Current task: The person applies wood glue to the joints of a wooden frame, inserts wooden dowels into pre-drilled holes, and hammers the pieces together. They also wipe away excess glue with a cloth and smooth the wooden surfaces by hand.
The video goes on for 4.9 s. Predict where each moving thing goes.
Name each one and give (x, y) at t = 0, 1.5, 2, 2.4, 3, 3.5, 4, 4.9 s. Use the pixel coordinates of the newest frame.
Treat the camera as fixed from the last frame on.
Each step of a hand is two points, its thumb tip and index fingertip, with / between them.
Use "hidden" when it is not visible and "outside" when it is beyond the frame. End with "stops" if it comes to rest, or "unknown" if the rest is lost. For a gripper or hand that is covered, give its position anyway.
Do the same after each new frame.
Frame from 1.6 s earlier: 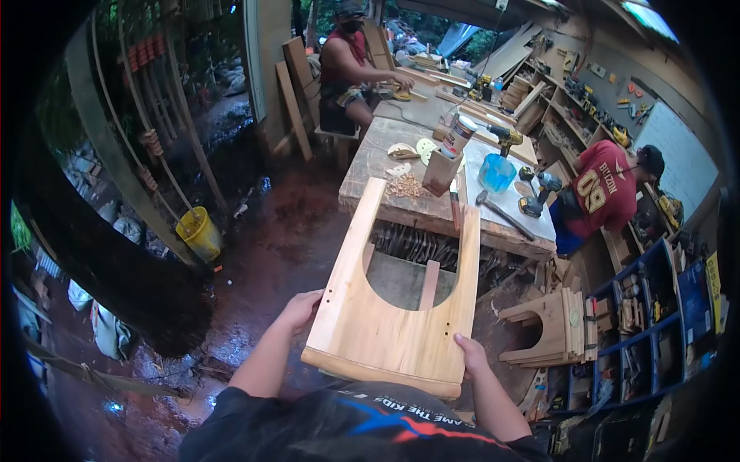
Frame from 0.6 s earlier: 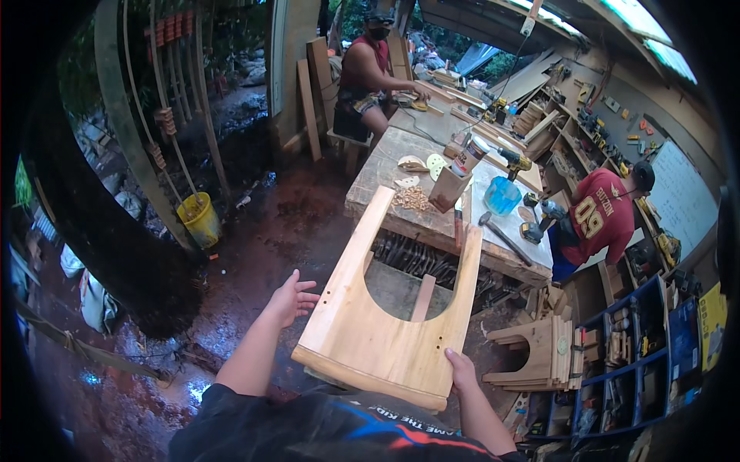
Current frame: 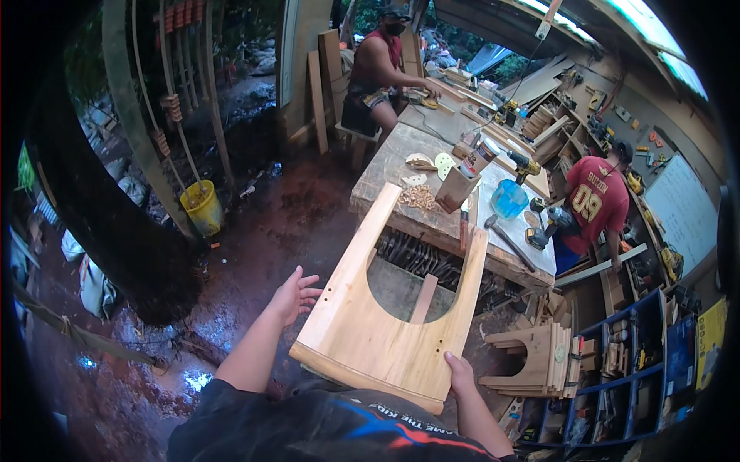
wooden stool frame with arched cutouts: (391, 331) (393, 331) (394, 331) (395, 330) (394, 331) (394, 330) (394, 332) (411, 346)
left hand: (298, 264)/(317, 276) (293, 279)/(314, 287) (317, 317)/(326, 291) (322, 316)/(325, 299) (324, 313)/(324, 308) (323, 313)/(327, 287) (324, 316)/(327, 292) (340, 343)/(339, 308)

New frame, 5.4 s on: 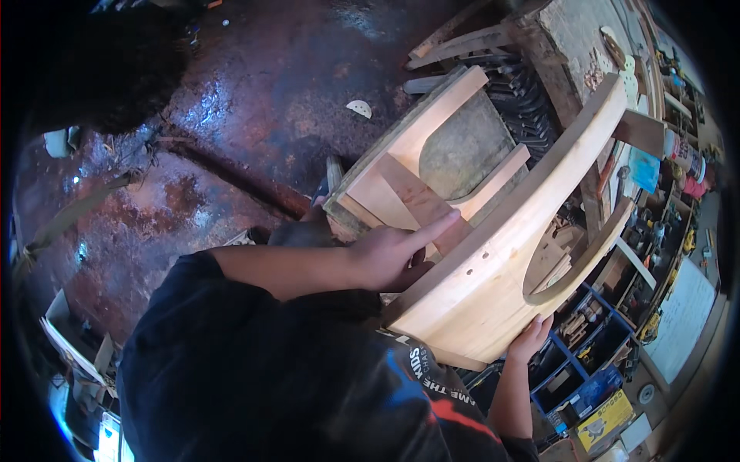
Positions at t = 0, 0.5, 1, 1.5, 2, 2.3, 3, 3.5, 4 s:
wooden stool frame with arched cutouts: (509, 289) (475, 258) (500, 269) (503, 276) (492, 258) (493, 281) (500, 259) (484, 250) (510, 296)
left hand: (422, 258)/(447, 207) (415, 253)/(446, 220) (430, 191)/(446, 163) (438, 169)/(445, 154) (391, 217)/(417, 192) (356, 151)/(368, 149) (344, 106)/(351, 104) (335, 66)/(337, 67) (371, 62)/(376, 58)
right hand: (538, 313)/(545, 299) (531, 296)/(541, 290) (460, 301)/(497, 298) (458, 294)/(498, 290) (425, 281)/(482, 281) (412, 231)/(488, 240) (541, 119)/(568, 135) (579, 94)/(565, 107) (466, 195)/(531, 202)

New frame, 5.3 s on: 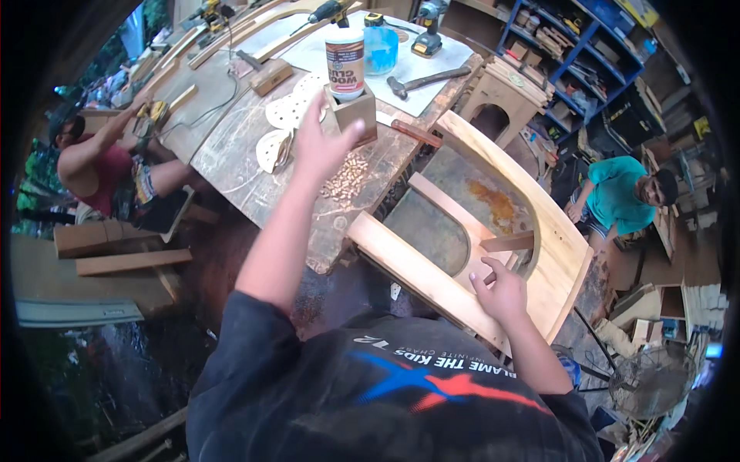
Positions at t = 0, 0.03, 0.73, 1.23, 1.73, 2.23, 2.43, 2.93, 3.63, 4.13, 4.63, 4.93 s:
wood glue bottle with red nozzle: (345, 60) (345, 60) (335, 10) (440, 175) (577, 213) (604, 228) (600, 227) stops
left hand: (363, 126)/(322, 94) (360, 104)/(314, 74) outside (424, 138)/(440, 146) (583, 182)/(583, 198) (535, 203)/(517, 199) (476, 246)/(464, 233) (480, 253)/(472, 240) stops
right hand: (472, 275)/(483, 257) (473, 274)/(484, 257) (481, 267)/(488, 258) (528, 276)/(524, 275) (592, 224)/(573, 216) (610, 221)/(599, 211) (602, 220)/(596, 213) (591, 219)/(594, 215) stops

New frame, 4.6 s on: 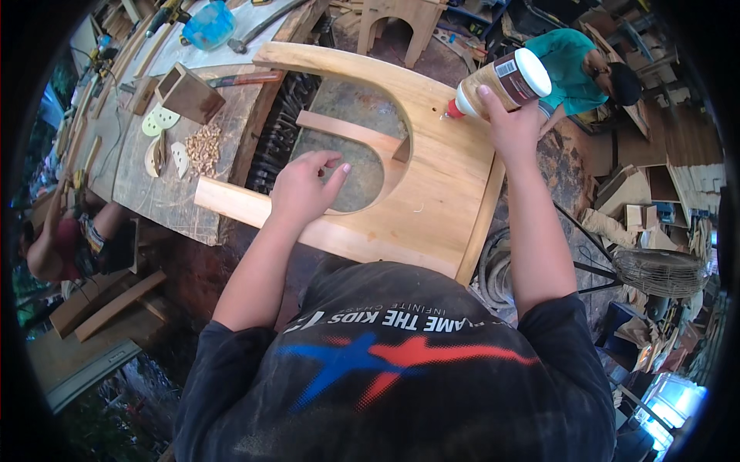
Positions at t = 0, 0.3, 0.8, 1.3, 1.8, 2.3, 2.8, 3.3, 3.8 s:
wood glue bottle with red nozzle: (501, 85) (502, 89) (498, 83) (496, 64) (483, 79) (479, 71) (479, 71) (482, 70) (492, 79)
right hand: (481, 85)/(503, 77) (484, 88)/(505, 80) (472, 84)/(507, 74) (467, 68)/(506, 61) (458, 82)/(493, 69) (457, 75)/(492, 63) (455, 72)/(494, 67) (459, 67)/(504, 67) (462, 73)/(513, 77)

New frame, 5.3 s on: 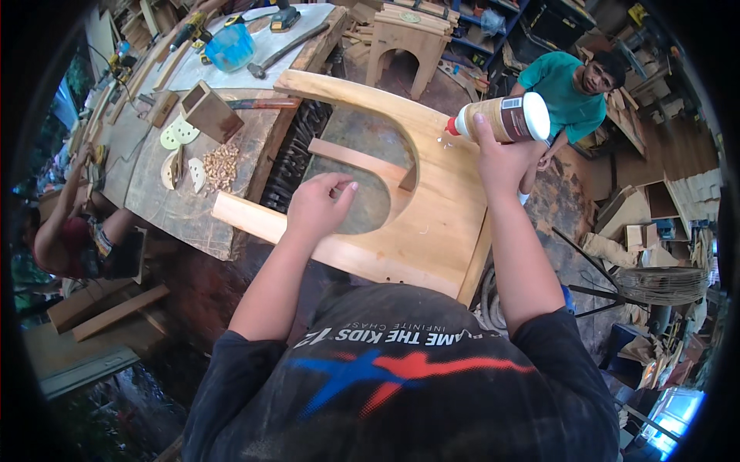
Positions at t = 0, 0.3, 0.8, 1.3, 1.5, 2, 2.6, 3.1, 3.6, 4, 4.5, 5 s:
wood glue bottle with red nozzle: (503, 120) (509, 128) (524, 204) (480, 286) (481, 293) (471, 296) (472, 297) (474, 294) (464, 292) (462, 295) (459, 290) (456, 288)
left hand: (353, 183)/(347, 177) (349, 183)/(344, 180) (361, 195)/(355, 192) (357, 224)/(355, 215) (359, 226)/(359, 216) (361, 221)/(362, 212) stops
right hand: (475, 115)/(506, 110) (500, 116)/(511, 118) (537, 198)/(523, 174) (463, 287)/(490, 263) (457, 293)/(490, 272) (446, 290)/(481, 276) (454, 285)/(479, 279) (454, 283)/(485, 279) (429, 289)/(461, 276) (434, 292)/(462, 274) (434, 283)/(460, 270) (433, 278)/(460, 268)

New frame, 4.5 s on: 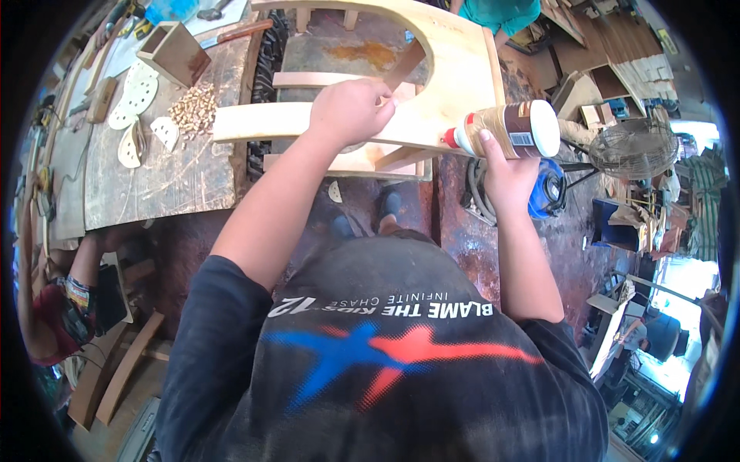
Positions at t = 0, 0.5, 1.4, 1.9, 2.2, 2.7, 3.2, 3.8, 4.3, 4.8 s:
wooden stool frame with arched cutouts: (437, 77) (437, 77) (437, 77) (437, 77) (428, 77) (410, 77) (415, 77) (440, 64) (428, 79) (425, 69)
wood glue bottle with red nozzle: (508, 131) (506, 127) (474, 142) (554, 129) (528, 113) (544, 114) (537, 110) (539, 107) (544, 105) (550, 101)
left hand: (390, 99)/(383, 95) (391, 100)/(382, 96) (378, 103)/(372, 99) (382, 79)/(369, 71) (420, 38)/(405, 5) (392, 26)/outside (401, 30)/outside (418, 78)/(393, 31) (431, 65)/(416, 24) (377, 21)/outside
right hand: (485, 130)/(500, 115) (484, 123)/(501, 112) (449, 163)/(472, 118) (558, 130)/(552, 113) (538, 111)/(521, 99) (554, 111)/(539, 101) (547, 107)/(533, 99) (549, 104)/(534, 95) (553, 103)/(539, 93) (562, 98)/(544, 88)

